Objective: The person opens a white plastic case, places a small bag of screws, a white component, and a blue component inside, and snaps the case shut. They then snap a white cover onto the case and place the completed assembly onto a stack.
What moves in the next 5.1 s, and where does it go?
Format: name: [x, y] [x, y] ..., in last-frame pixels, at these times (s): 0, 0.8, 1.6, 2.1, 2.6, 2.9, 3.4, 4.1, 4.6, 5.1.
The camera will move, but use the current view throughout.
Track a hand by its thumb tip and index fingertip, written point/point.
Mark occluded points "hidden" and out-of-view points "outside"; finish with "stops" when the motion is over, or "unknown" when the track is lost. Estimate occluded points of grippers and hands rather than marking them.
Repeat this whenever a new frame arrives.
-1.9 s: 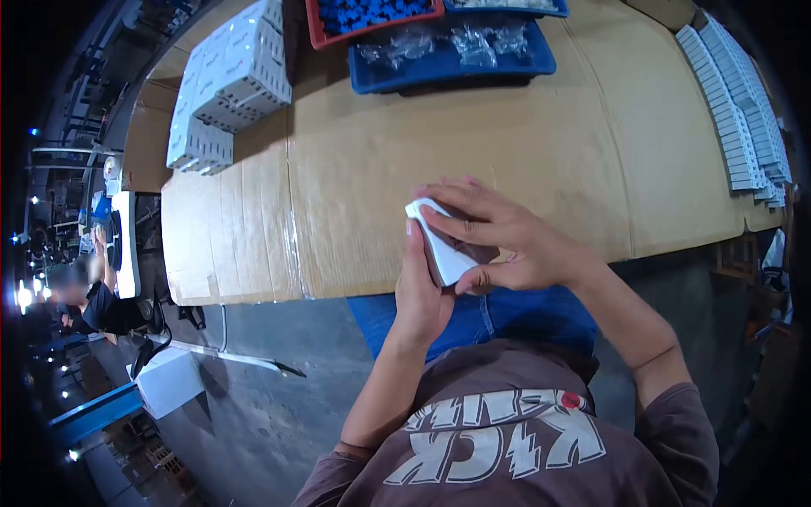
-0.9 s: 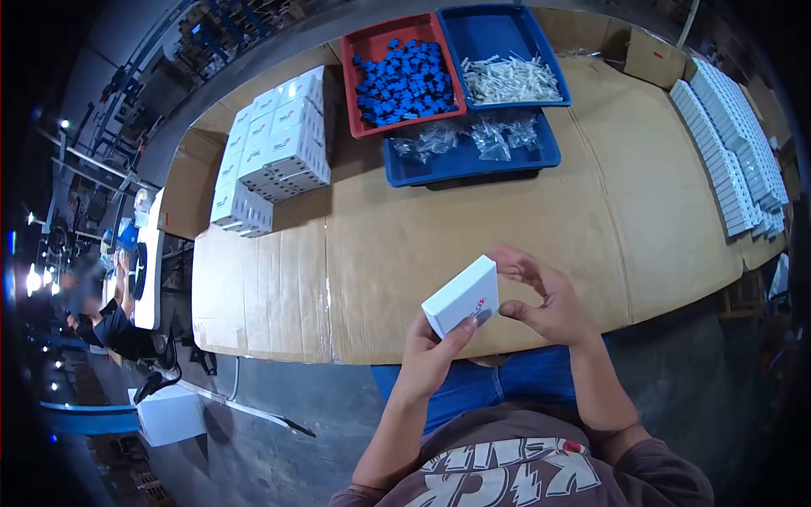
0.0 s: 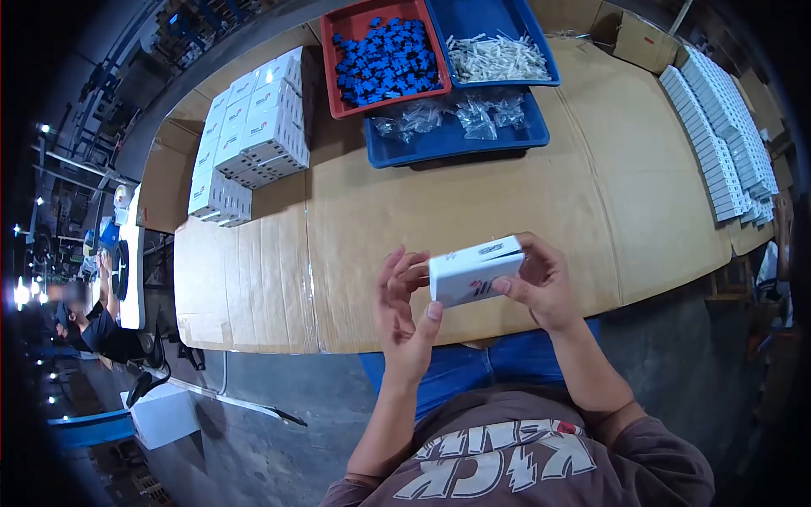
white square plastic case: [475, 271] [472, 288] [469, 291] [480, 320] [465, 304] [511, 358] [572, 291] [688, 126] [664, 71] [659, 66]
left hand: [442, 301]/[402, 249] [470, 313]/[456, 273] [464, 319]/[448, 288] [485, 337]/[473, 307] [450, 323]/[451, 301] [519, 388]/[491, 351] [493, 354]/[481, 320] [546, 262]/[548, 245] [534, 230]/[530, 213] [537, 222]/[533, 209]
right hand: [493, 289]/[497, 248] [490, 306]/[483, 265] [491, 300]/[493, 252] [495, 326]/[492, 302] [516, 314]/[521, 253] [482, 411]/[524, 303] [554, 320]/[575, 251] [672, 128]/[691, 121] [652, 68]/[672, 74] [648, 60]/[671, 70]

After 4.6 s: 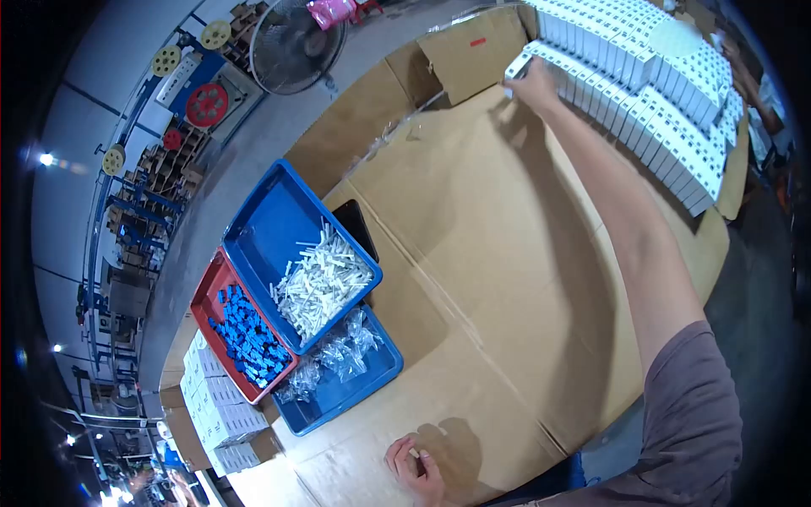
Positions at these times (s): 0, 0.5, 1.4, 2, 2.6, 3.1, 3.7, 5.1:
white square plastic case: hidden hidden hidden [193, 345] [193, 345] [193, 345] [185, 349] [155, 349]
left hand: [426, 453]/[415, 443] [427, 445]/[418, 436] [427, 450]/[418, 440] [410, 474]/[399, 470] outside outside outside outside
right hand: [502, 81]/[531, 59] [493, 70]/[528, 52] [513, 95]/[527, 75] [507, 385]/[500, 375] outside/[472, 499] [241, 452]/[235, 441] [179, 370]/[176, 365] [147, 368]/[139, 366]

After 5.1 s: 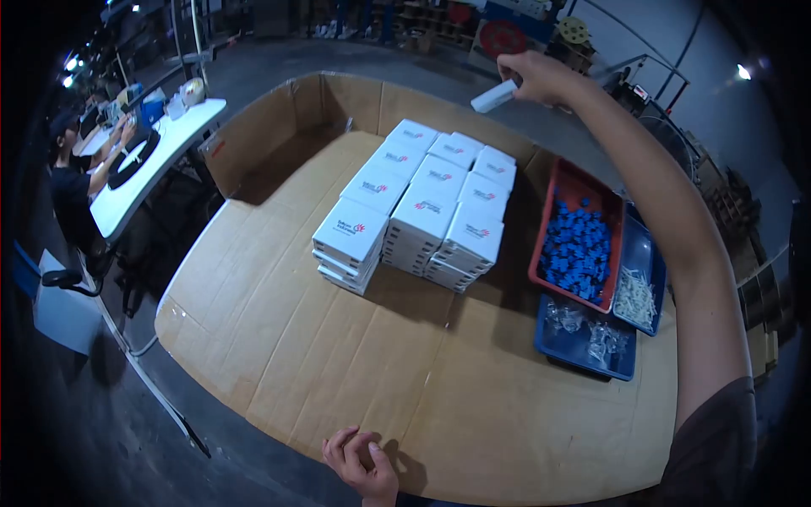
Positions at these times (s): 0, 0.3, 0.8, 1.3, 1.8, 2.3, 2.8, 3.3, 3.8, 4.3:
white square plastic case: [495, 96] [623, 181] [641, 446] [560, 477] [567, 464] [549, 472] [555, 480] [552, 478] [569, 468] [555, 474]
left hand: [372, 447]/[368, 439] [372, 451]/[374, 444] [527, 477]/[524, 454] [570, 477]/[562, 471] [588, 483]/[577, 445] [568, 467]/[569, 462] [573, 473]/[572, 468] [570, 475]/[565, 474] [596, 492]/[581, 458] [583, 474]/[571, 451]
right hand: [516, 95]/[512, 78] [679, 202]/[685, 137] [660, 473]/[711, 431] [589, 489]/[617, 448] [596, 479]/[600, 448] [564, 501]/[584, 461] outside/[589, 469] outside/[587, 466] [612, 494]/[595, 454] [581, 496]/[592, 461]

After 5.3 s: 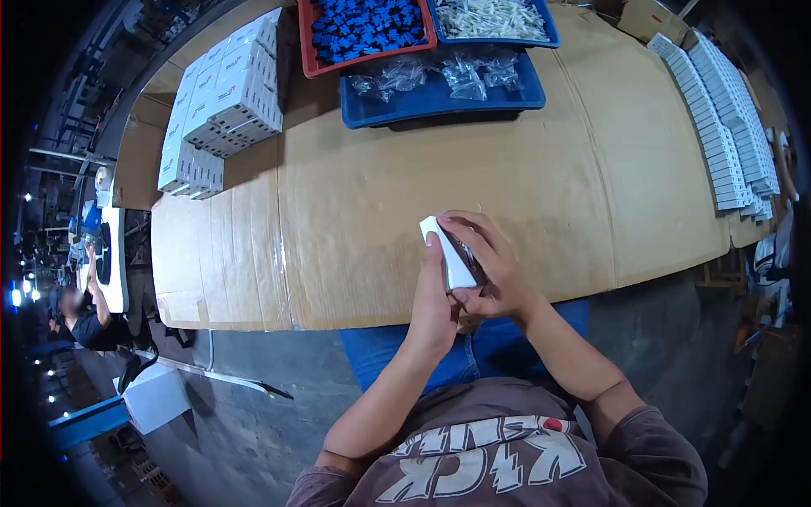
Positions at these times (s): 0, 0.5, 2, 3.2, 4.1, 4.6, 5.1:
white square plastic case: [452, 253] [452, 255] [454, 260] [431, 248] [446, 253] [446, 269] [441, 273]
left hand: [426, 235]/[456, 232] [434, 240]/[460, 233] [435, 245]/[456, 236] [434, 258]/[407, 211] [465, 286]/[421, 219] [476, 299]/[427, 226] [451, 292]/[430, 228]
right hand: [449, 293]/[448, 221] [454, 293]/[452, 224] [476, 289]/[455, 232] [451, 283]/[443, 247] [464, 250]/[446, 229] [448, 271]/[440, 238] [454, 272]/[439, 241]

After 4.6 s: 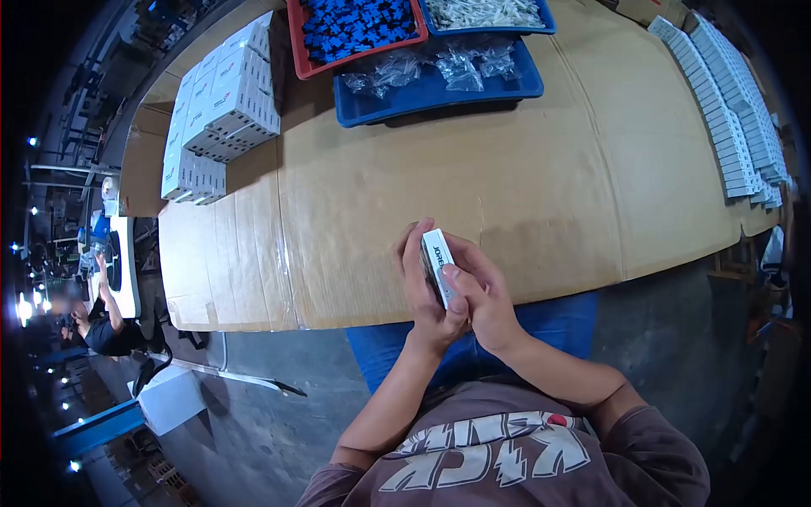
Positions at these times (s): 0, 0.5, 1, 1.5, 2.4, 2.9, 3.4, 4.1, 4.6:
white square plastic case: [441, 267] [436, 272] [435, 266] [439, 262] [433, 234] [396, 242] [396, 244] [384, 246] [432, 264]
left hand: [470, 299]/[420, 225] [444, 291]/[423, 227] [455, 305]/[409, 220] [390, 246]/[443, 221] [440, 267]/[420, 222] [373, 241]/[400, 218] [383, 240]/[421, 235] [376, 245]/[387, 220] [457, 299]/[393, 223]
right hand: [444, 269]/[436, 235] [448, 271]/[434, 239] [447, 265]/[432, 239] [442, 314]/[430, 235] [475, 237]/[429, 207] [425, 274]/[409, 234] [428, 264]/[417, 234] [415, 268]/[397, 238] [442, 273]/[431, 244]

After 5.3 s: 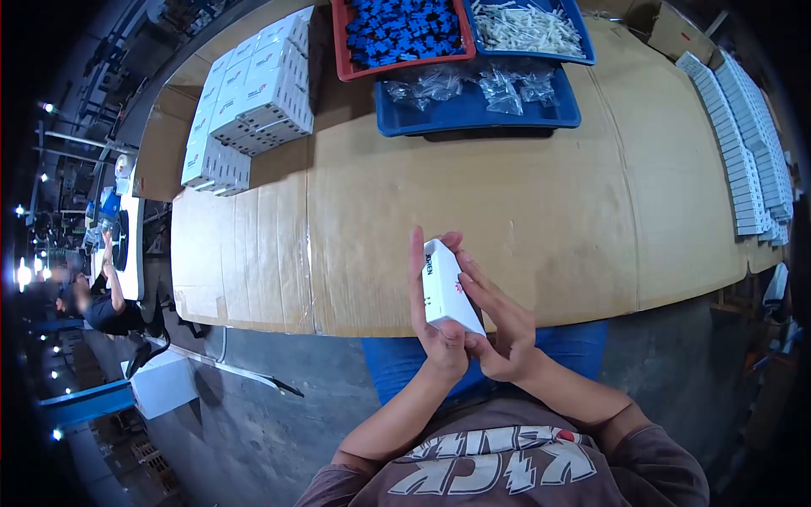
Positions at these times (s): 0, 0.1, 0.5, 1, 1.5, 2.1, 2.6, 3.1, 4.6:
white square plastic case: [450, 289] [456, 288] [465, 283] [435, 285] [472, 290] [466, 290] [458, 309] [449, 266] [454, 261]
left hand: [445, 333]/[418, 232] [453, 332]/[421, 228] [461, 318]/[431, 229] [404, 322]/[393, 225] [490, 327]/[459, 241] [484, 311]/[456, 246] [457, 332]/[449, 264] [408, 271]/[444, 229] [447, 259]/[448, 235]
right hand: [462, 333]/[464, 274] [471, 330]/[471, 273] [491, 321]/[480, 272] [490, 275]/[456, 253] [494, 252]/[478, 248] [470, 289]/[464, 254] [473, 308]/[462, 268] [473, 322]/[472, 261] [484, 295]/[472, 254]

